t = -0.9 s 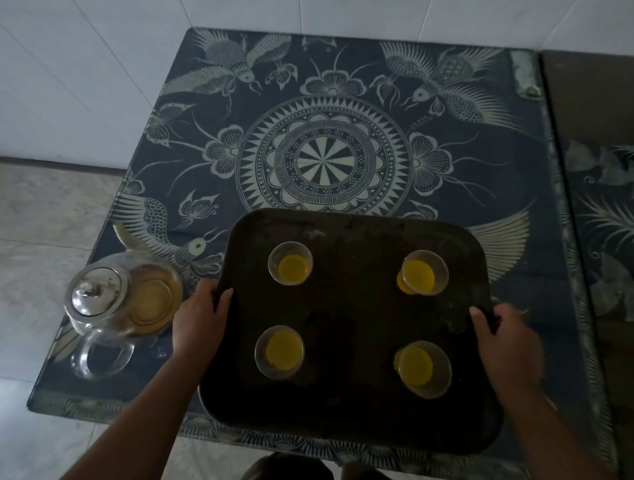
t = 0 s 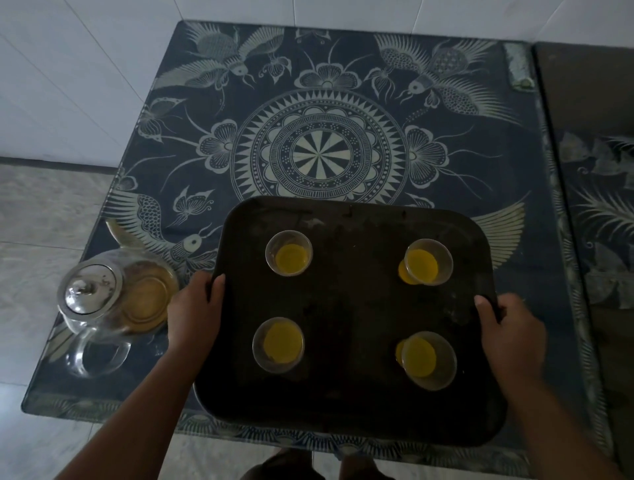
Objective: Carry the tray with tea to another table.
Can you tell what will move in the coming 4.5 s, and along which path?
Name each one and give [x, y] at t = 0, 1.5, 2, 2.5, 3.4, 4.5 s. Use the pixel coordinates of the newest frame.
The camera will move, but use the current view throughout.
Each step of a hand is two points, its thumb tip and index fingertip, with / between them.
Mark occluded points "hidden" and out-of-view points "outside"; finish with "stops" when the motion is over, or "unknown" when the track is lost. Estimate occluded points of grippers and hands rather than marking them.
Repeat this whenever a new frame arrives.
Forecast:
dark serving tray with four cups of tea: [352, 314] [416, 293] [436, 313] [511, 400] outside hidden
left hand: [219, 277]/[216, 291] [203, 213]/[192, 239] [243, 193]/[231, 216] [363, 199]/[342, 214] outside unknown
right hand: [481, 299]/[490, 314] [632, 261]/outside outside outside unknown

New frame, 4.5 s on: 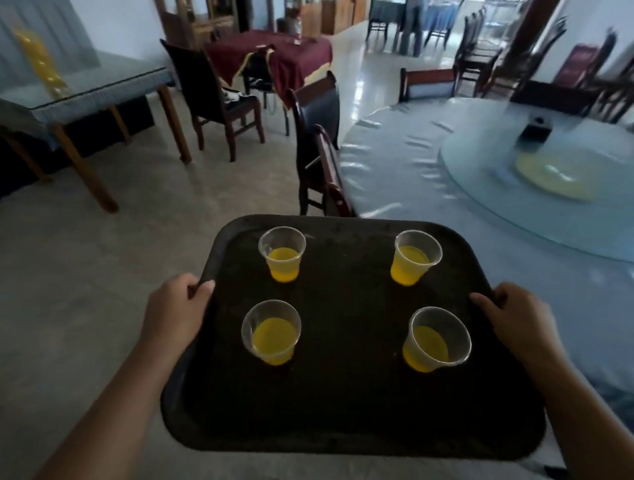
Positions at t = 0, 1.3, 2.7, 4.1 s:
dark serving tray with four cups of tea: [349, 325] [621, 352] [564, 291] [554, 295]
left hand: [208, 281]/[203, 297] [479, 268]/[472, 280] [472, 243]/[469, 250] [466, 252]/[463, 258]
right hand: [473, 295]/[492, 311] outside outside outside

